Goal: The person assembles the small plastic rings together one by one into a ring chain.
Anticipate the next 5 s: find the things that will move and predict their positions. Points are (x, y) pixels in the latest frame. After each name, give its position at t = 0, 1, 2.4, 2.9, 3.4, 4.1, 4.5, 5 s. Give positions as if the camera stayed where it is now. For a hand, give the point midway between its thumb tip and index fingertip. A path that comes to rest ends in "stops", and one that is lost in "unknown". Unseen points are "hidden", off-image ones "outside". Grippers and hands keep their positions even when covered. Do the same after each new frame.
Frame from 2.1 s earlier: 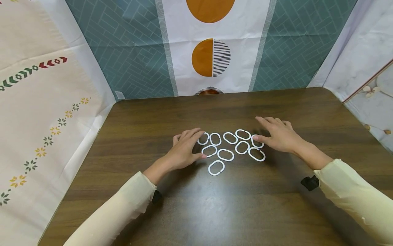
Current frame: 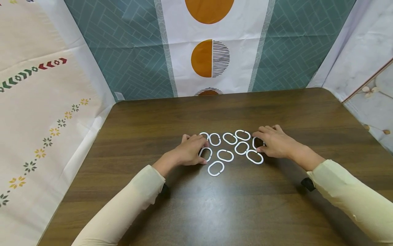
white plastic ring: (206, 154) (204, 154) (216, 144) (219, 145) (218, 146) (220, 147) (224, 150) (214, 141)
white plastic ring: (259, 143) (260, 142) (226, 135) (224, 135) (221, 138) (219, 136) (219, 135) (215, 128)
left hand: (206, 155) (204, 156) (217, 144) (217, 143) (216, 144) (215, 142) (218, 144) (209, 134)
right hand: (253, 144) (255, 142) (224, 134) (222, 136) (219, 138) (218, 137) (217, 137) (227, 133)

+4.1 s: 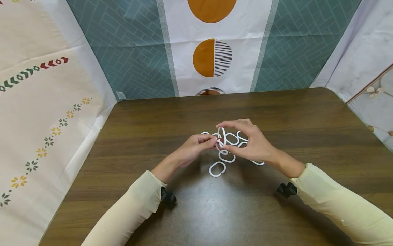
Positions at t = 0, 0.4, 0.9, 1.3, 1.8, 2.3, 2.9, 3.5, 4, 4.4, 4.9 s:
white plastic ring: (222, 148) (226, 151) (216, 142) (220, 140) (219, 141) (217, 142) (219, 142) (219, 143) (221, 144) (224, 144) (225, 147)
white plastic ring: (222, 137) (221, 136) (217, 129) (215, 130) (214, 132) (214, 133) (214, 134) (216, 134) (218, 135) (220, 136) (221, 137)
white plastic ring: (244, 136) (244, 136) (244, 136) (244, 136) (244, 136) (244, 135) (249, 134) (243, 128) (236, 123) (226, 122) (212, 128)
left hand: (217, 142) (220, 145) (211, 134) (209, 134) (208, 135) (208, 137) (208, 137) (209, 138) (212, 138) (213, 140) (213, 142)
right hand: (220, 137) (220, 137) (229, 134) (243, 132) (246, 133) (242, 135) (246, 135) (240, 128) (233, 123) (223, 123) (210, 129)

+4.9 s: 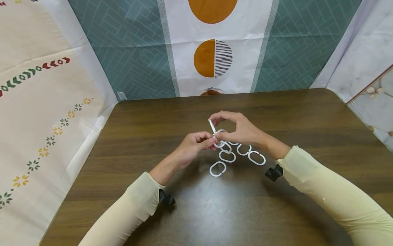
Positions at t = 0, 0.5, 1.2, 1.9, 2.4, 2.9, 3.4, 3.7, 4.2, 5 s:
white plastic ring: (225, 147) (219, 149) (220, 141) (220, 153) (220, 150) (218, 146) (218, 148) stops
left hand: (214, 142) (213, 140) (210, 136) (212, 135) (209, 134) stops
right hand: (211, 128) (213, 131) (215, 130) (212, 134) (225, 128) (240, 134) (251, 153) (252, 161) (252, 160) (254, 158)

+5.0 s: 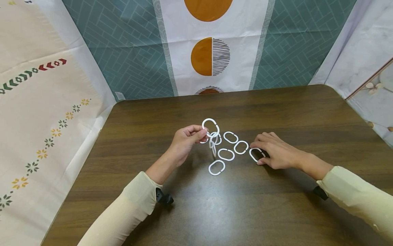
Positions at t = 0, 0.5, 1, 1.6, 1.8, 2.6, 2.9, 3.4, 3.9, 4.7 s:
white plastic ring: (257, 155) (257, 155) (255, 151) (240, 129) (234, 125) (219, 120) stops
right hand: (253, 156) (252, 156) (250, 151) (238, 129) (232, 125) (219, 118) (219, 118) stops

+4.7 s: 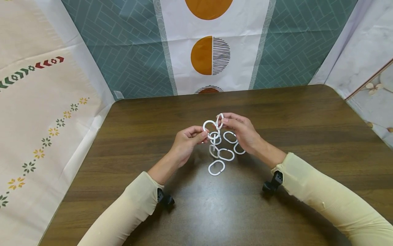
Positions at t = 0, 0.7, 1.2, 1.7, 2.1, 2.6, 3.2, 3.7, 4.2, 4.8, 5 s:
white plastic ring: (214, 151) (214, 146) (213, 151) (204, 151) (205, 151) (204, 150) (205, 150) stops
white plastic ring: (214, 141) (212, 139) (212, 145) (200, 143) (201, 145) (201, 144) (201, 144) (201, 145) stops
white plastic ring: (211, 130) (211, 132) (210, 136) (202, 136) (201, 136) (200, 136) (201, 136) (202, 138) stops
white plastic ring: (220, 122) (215, 120) (212, 123) (205, 123) (204, 123) (202, 123) (203, 123) (204, 125) (205, 125) stops
white plastic ring: (241, 147) (241, 147) (241, 147) (241, 147) (241, 147) (241, 147) (241, 147) (241, 148) (241, 149) (240, 131) (238, 127)
left hand: (206, 133) (204, 127) (208, 132) (198, 127) (195, 127) (194, 126) (195, 127) (196, 128) (196, 128) stops
right hand: (218, 121) (213, 119) (210, 122) (219, 123) (231, 126) (236, 134) (238, 145) (236, 150) (237, 150) (237, 132) (236, 128)

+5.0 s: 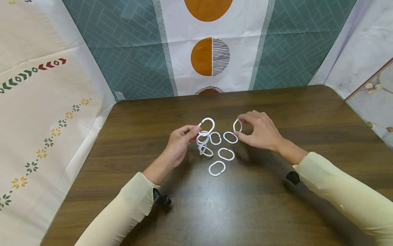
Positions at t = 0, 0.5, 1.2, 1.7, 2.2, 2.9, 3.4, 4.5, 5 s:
white plastic ring: (202, 148) (203, 150) (207, 152) (211, 153) (212, 151) (213, 146) (215, 145) (211, 150) (211, 150)
white plastic ring: (204, 139) (205, 141) (209, 141) (211, 143) (217, 144) (216, 141) (216, 142) (208, 143) (208, 143)
white plastic ring: (207, 126) (209, 129) (211, 133) (213, 134) (216, 134) (212, 136) (210, 135) (206, 137) (205, 137)
white plastic ring: (238, 127) (229, 117) (213, 115) (207, 125) (211, 125) (208, 131) (206, 128) stops
right hand: (235, 128) (227, 118) (210, 116) (205, 126) (208, 125) (205, 132) (210, 126) (228, 134) (228, 138)

